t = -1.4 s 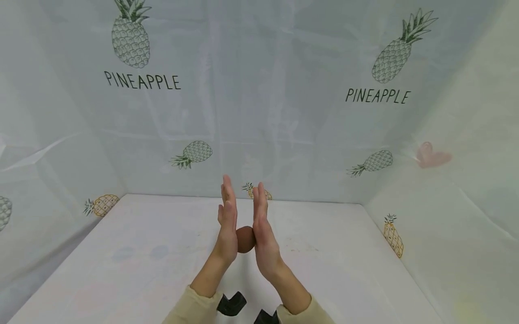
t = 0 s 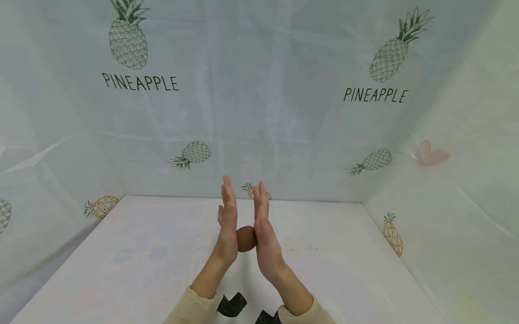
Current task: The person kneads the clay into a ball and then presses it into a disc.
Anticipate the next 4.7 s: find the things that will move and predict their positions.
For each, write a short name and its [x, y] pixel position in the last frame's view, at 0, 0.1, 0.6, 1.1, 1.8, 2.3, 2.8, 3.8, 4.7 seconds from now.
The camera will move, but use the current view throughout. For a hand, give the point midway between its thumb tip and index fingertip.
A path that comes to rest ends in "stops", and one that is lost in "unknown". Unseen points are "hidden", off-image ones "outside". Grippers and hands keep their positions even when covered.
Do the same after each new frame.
brown lump of clay: [247, 238] [248, 238] [265, 239] [251, 239] [256, 239] [263, 239] [245, 241] [263, 240] [248, 240]
left hand: [228, 191] [230, 193] [251, 202] [235, 195] [241, 198] [247, 201] [227, 192] [248, 200] [232, 194]
right hand: [263, 199] [267, 198] [292, 188] [269, 194] [278, 192] [281, 189] [262, 198] [281, 190] [265, 199]

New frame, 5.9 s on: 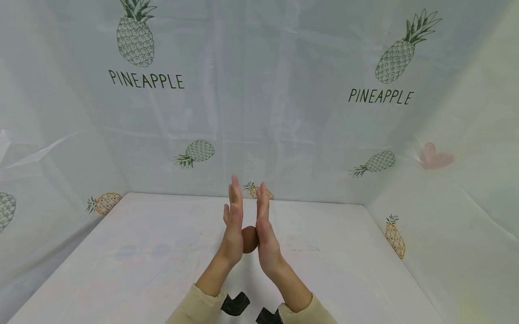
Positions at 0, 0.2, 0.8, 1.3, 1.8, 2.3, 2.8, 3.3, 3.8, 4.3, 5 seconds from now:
brown lump of clay: [250, 239] [251, 238] [267, 239] [256, 239] [255, 239] [265, 239] [255, 240] [253, 239] [264, 239] [244, 239] [265, 237]
left hand: [234, 192] [237, 194] [254, 202] [244, 195] [241, 194] [253, 201] [242, 194] [239, 194] [249, 201] [225, 192] [251, 202]
right hand: [266, 199] [268, 198] [286, 190] [271, 196] [271, 196] [285, 190] [270, 197] [274, 194] [290, 185] [263, 195] [295, 184]

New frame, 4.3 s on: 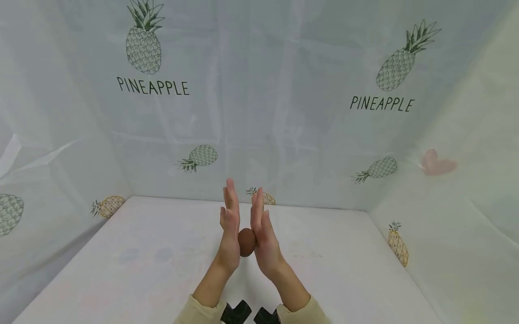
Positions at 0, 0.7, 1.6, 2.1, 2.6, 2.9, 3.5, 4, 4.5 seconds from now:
brown lump of clay: [247, 242] [267, 240] [245, 241] [245, 240] [267, 239] [273, 239] [250, 241] [253, 239] [274, 242]
left hand: [229, 196] [254, 206] [226, 195] [228, 195] [256, 207] [260, 208] [232, 197] [240, 198] [265, 211]
right hand: [266, 199] [297, 188] [261, 200] [264, 200] [290, 190] [293, 190] [261, 202] [274, 195] [294, 189]

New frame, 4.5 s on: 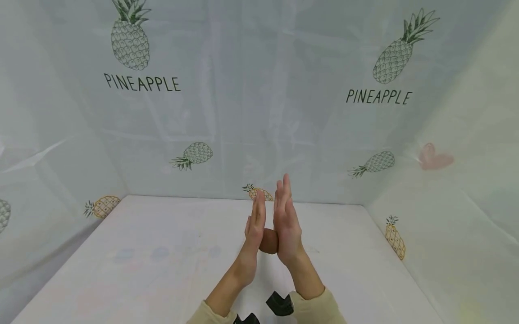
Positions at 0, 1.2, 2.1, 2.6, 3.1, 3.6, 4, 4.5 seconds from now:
brown lump of clay: [269, 241] [256, 239] [237, 240] [245, 238] [266, 239] [235, 242] [244, 239] [268, 239]
left hand: [259, 211] [243, 202] [213, 194] [230, 197] [254, 208] [213, 193] [230, 197] [260, 211]
right hand: [289, 187] [280, 190] [252, 203] [268, 197] [285, 189] [246, 204] [264, 197] [291, 186]

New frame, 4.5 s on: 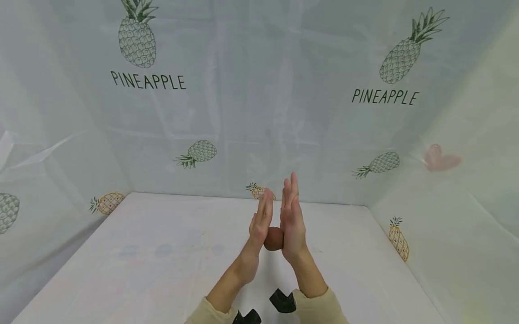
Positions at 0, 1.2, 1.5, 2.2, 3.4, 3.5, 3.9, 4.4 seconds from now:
brown lump of clay: [273, 238] [254, 239] [267, 241] [243, 244] [259, 242] [254, 243] [249, 244] [268, 244]
left hand: [265, 210] [243, 199] [258, 205] [221, 191] [244, 202] [239, 199] [232, 195] [259, 206]
right hand: [296, 186] [274, 193] [282, 190] [251, 204] [273, 195] [268, 197] [269, 196] [291, 188]

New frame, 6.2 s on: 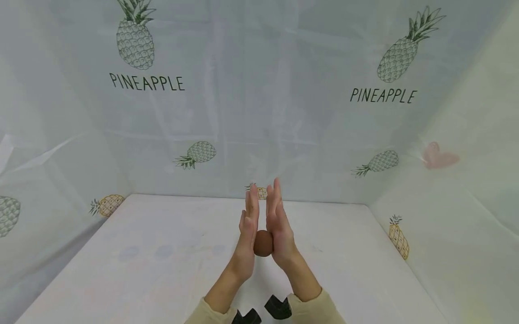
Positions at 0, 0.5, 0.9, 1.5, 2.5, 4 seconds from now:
brown lump of clay: [264, 243] [255, 243] [262, 243] [260, 243] [244, 240] hidden
left hand: [250, 202] [244, 199] [253, 201] [250, 199] [239, 197] [227, 243]
right hand: [279, 191] [272, 195] [281, 193] [276, 193] [268, 198] [275, 248]

